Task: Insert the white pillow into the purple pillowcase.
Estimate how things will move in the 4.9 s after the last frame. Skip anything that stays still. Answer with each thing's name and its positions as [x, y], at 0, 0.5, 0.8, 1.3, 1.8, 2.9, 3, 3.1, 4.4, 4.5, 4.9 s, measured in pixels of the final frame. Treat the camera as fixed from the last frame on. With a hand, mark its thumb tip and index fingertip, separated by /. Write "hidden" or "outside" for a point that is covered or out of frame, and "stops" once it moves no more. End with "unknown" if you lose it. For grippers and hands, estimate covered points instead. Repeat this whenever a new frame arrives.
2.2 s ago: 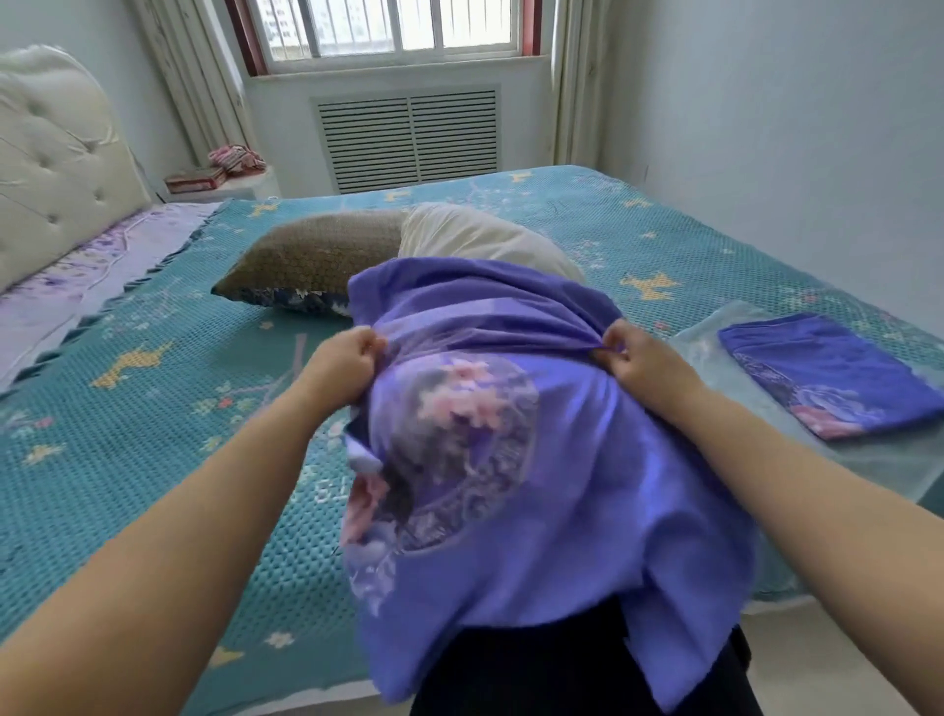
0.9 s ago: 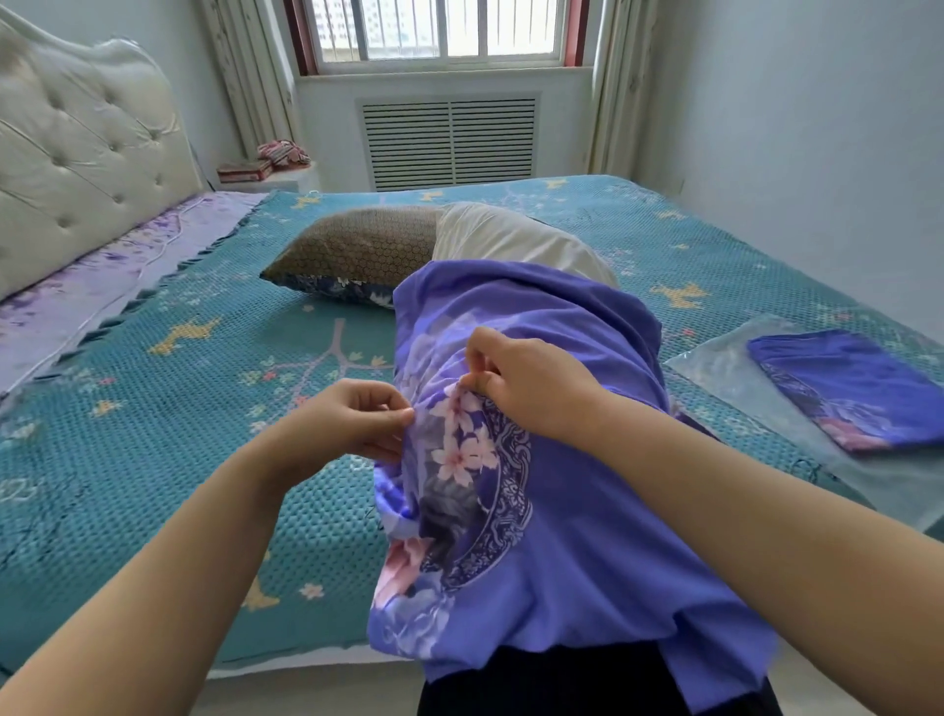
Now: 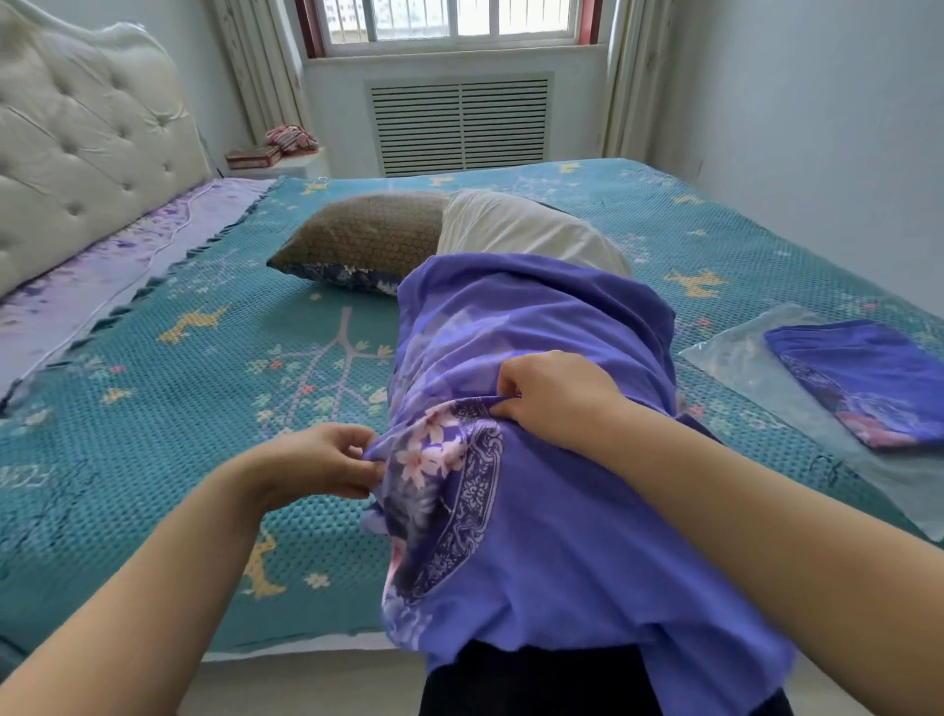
purple floral pillowcase: [546, 472] [547, 468] [550, 455] [555, 445] [576, 493] [576, 501] [578, 504] [584, 505] [583, 489] [581, 480] [569, 467]
white pillow: [524, 233] [527, 228] [536, 229] [537, 228] [553, 252] [555, 263] [556, 264] [560, 265] [558, 260] [557, 259] [550, 258]
left hand: [395, 486]/[387, 472] [437, 448]/[452, 417] [443, 358]/[452, 392] [477, 379]/[477, 385] [454, 407]/[447, 411] [453, 474]/[426, 452] [443, 470]/[422, 459] [435, 462]/[415, 451] [484, 390]/[453, 409] [491, 369]/[453, 389] [498, 361]/[487, 402]
right hand: [482, 395]/[501, 393] [515, 378]/[517, 389] [550, 370]/[599, 393] [635, 373]/[639, 377] [661, 436]/[676, 438] [654, 472]/[673, 459] [662, 462]/[686, 454] [668, 445]/[698, 439] [643, 401]/[661, 406] [631, 397]/[648, 403] [636, 387]/[658, 413]

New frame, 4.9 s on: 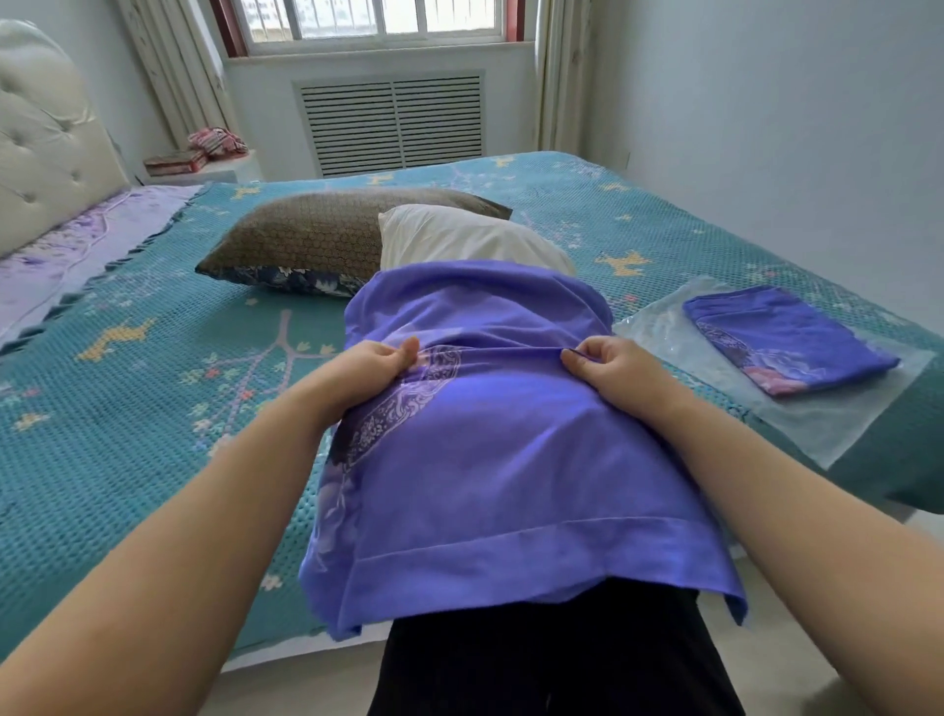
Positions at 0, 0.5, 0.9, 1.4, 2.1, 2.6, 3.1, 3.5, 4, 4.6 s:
purple floral pillowcase: [501, 435] [502, 437] [504, 436] [506, 444] [508, 426] [507, 431] [537, 346] [548, 322] [450, 405] [446, 400]
white pillow: [466, 239] [462, 240] [467, 242] [470, 241] [473, 244] [475, 244] [443, 171] [441, 188] [410, 249] [403, 253]
left hand: [427, 341]/[420, 383] [388, 366]/[380, 379] [389, 427]/[382, 429] [437, 426]/[423, 454] [452, 403]/[437, 432] [424, 391]/[388, 389] [497, 379]/[460, 337] [406, 352]/[430, 356] [375, 389]/[369, 370] [418, 460]/[387, 428]
right hand: [557, 356]/[577, 377] [610, 436]/[639, 439] [620, 392]/[632, 415] [600, 401]/[611, 418] [618, 415]/[615, 428] [598, 406]/[608, 430] [564, 279]/[553, 270] [369, 308]/[353, 289] [443, 389]/[444, 346] [518, 390]/[509, 384]

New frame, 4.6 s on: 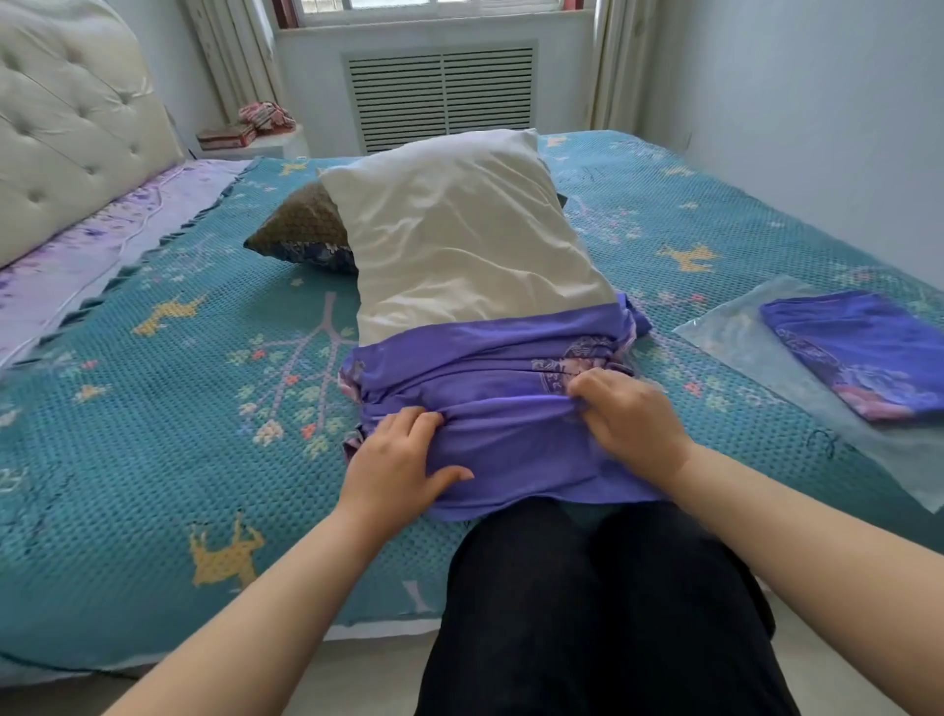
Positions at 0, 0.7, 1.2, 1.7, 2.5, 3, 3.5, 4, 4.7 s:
purple floral pillowcase: [501, 406] [497, 398] [496, 406] [479, 399] [502, 397] [520, 409] [527, 403] [549, 415] [581, 405]
white pillow: [465, 244] [461, 240] [464, 245] [457, 238] [454, 239] [471, 240] [487, 232] [494, 233] [508, 215]
left hand: [469, 470]/[436, 430] [455, 381]/[430, 395] [422, 368]/[395, 388] [383, 368]/[393, 387] [457, 355]/[446, 335] [447, 347]/[437, 350] [467, 336]/[480, 315] [607, 304]/[600, 313] [645, 252]/[628, 272]
right hand: [583, 401]/[573, 394] [570, 363]/[575, 366] [560, 398]/[590, 394] [530, 339]/[556, 369] [583, 287]/[570, 287] [704, 390]/[688, 400] [625, 380]/[606, 391] [624, 392]/[613, 400] [684, 373]/[666, 375]

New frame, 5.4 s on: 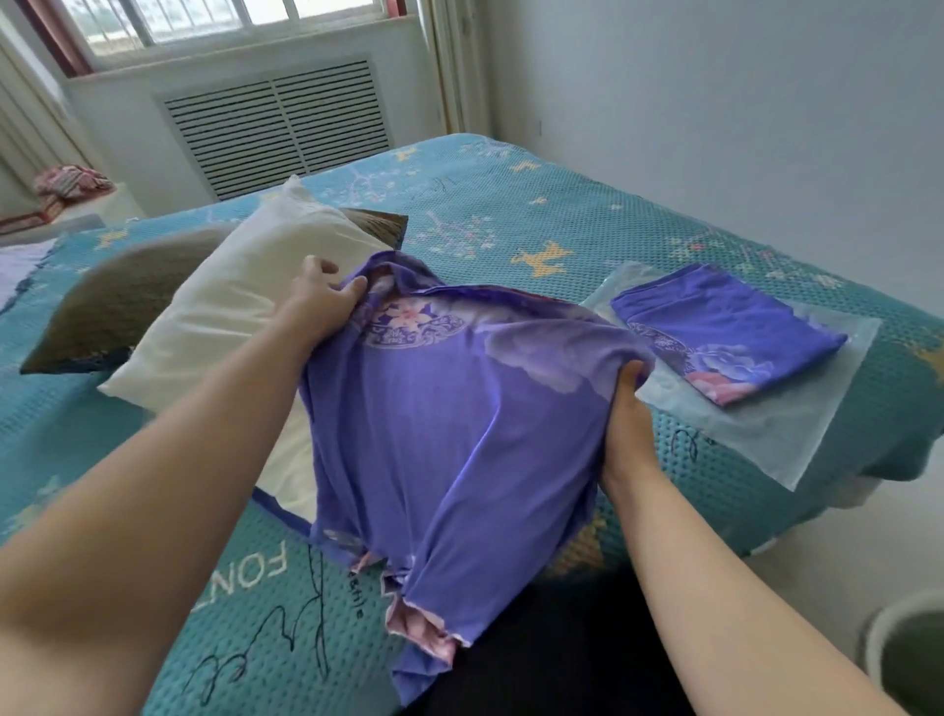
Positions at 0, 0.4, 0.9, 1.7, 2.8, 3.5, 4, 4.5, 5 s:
purple floral pillowcase: [465, 421] [482, 426] [482, 422] [453, 428] [494, 447] [458, 440] [426, 482] [361, 369] [381, 428]
white pillow: [243, 303] [242, 346] [234, 364] [197, 322] [246, 342] [186, 362] [113, 358] outside [17, 532]
left hand: [363, 280]/[334, 273] [351, 450]/[338, 451] [369, 505]/[371, 521] [219, 364]/[240, 370] [431, 320]/[410, 319] [294, 325]/[292, 324] [312, 352]/[280, 273] [126, 276]/[110, 290] [264, 513]/[253, 469]
right hand: [632, 352]/[588, 369] [569, 479]/[558, 489] [486, 526]/[486, 535] [628, 438]/[616, 444] [594, 429]/[605, 469] [473, 333]/[502, 277] [387, 365]/[399, 350] [307, 243]/[278, 217] [365, 540]/[361, 438]

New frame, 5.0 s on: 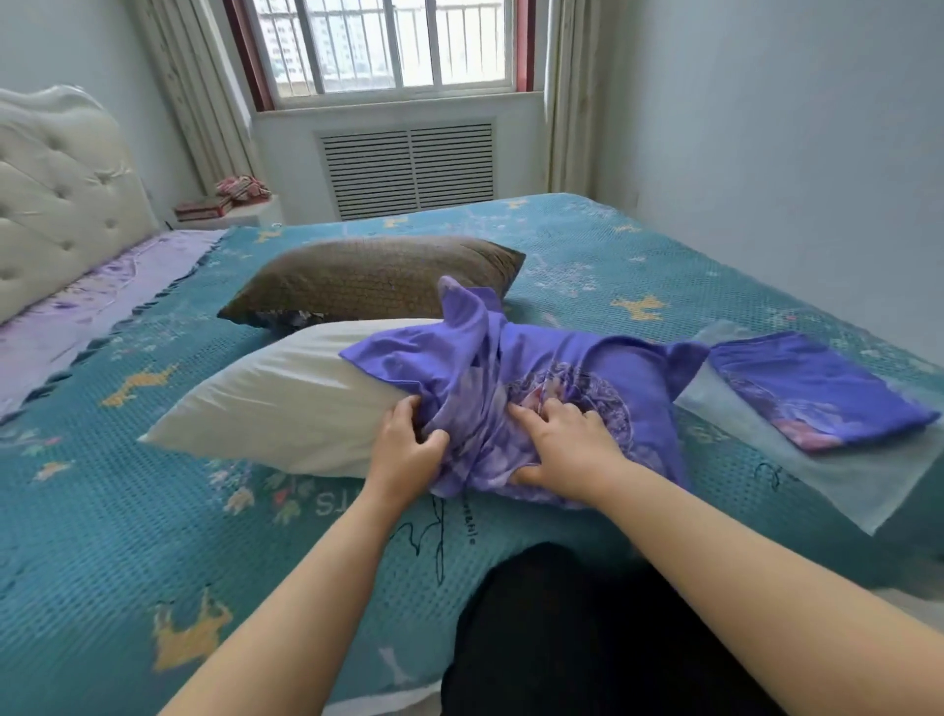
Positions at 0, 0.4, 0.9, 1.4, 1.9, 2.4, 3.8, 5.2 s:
purple floral pillowcase: [531, 391] [481, 411] [492, 420] [509, 433] [509, 432] [505, 432] [458, 500] [455, 478]
white pillow: [295, 402] [235, 402] [246, 412] [253, 421] [251, 414] [270, 400] [339, 315] [343, 311]
left hand: [445, 430]/[427, 405] [307, 425]/[302, 424] [444, 369]/[414, 363] [360, 367]/[347, 384] [412, 361]/[415, 322] [486, 337]/[457, 330] [429, 382]/[415, 355] [493, 372]/[478, 373]
right hand: [506, 471]/[511, 399] [489, 445]/[498, 392] [569, 389]/[577, 369] [640, 369]/[628, 417] [640, 380]/[647, 390] [564, 414]/[590, 378] [538, 404]/[532, 399] [538, 412]/[565, 437]

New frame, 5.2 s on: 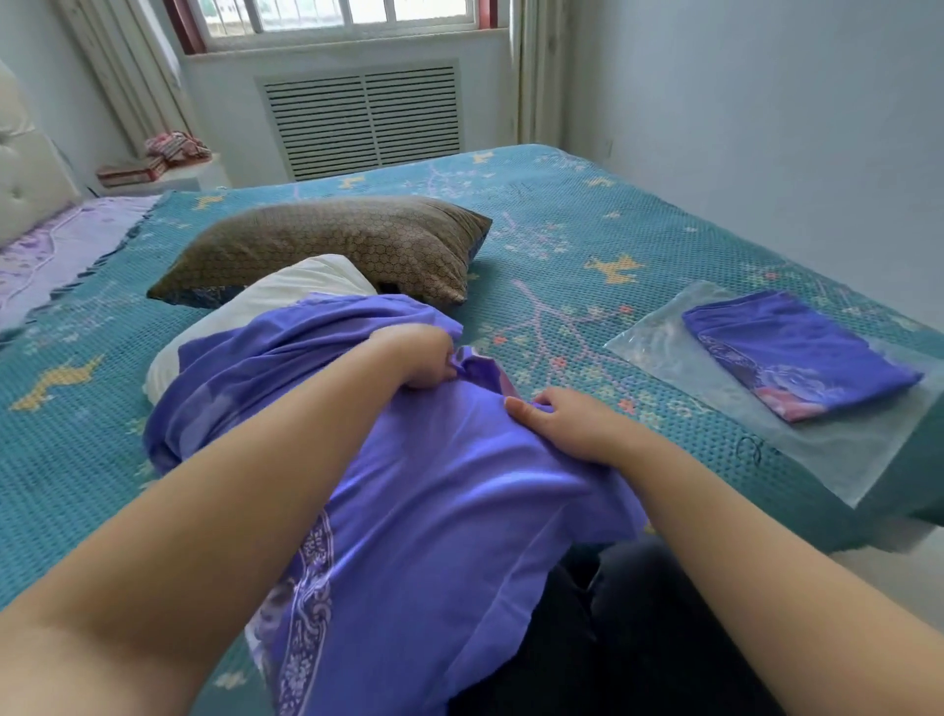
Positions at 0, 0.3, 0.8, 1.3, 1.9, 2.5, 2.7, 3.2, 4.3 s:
purple floral pillowcase: [413, 480] [402, 457] [401, 457] [484, 426] [482, 380] [490, 382] [484, 386] [452, 381] [494, 268]
white pillow: [265, 295] [266, 290] [250, 293] [258, 320] [217, 497] [232, 357] [210, 389] [264, 485] [494, 416]
left hand: [453, 356]/[437, 357] [389, 318]/[391, 311] [412, 325]/[401, 333] [434, 277]/[396, 280] [284, 229]/[271, 219] [386, 332]/[356, 316] [336, 314]/[316, 323] [275, 380]/[257, 395] [394, 321]/[408, 325]
right hand: [503, 403]/[535, 427] [528, 375]/[580, 392] [478, 395]/[473, 401] [591, 301]/[597, 321] [683, 265]/[683, 293] [555, 361]/[614, 323] [541, 374]/[593, 331] [573, 382]/[618, 377] [581, 363]/[566, 342]

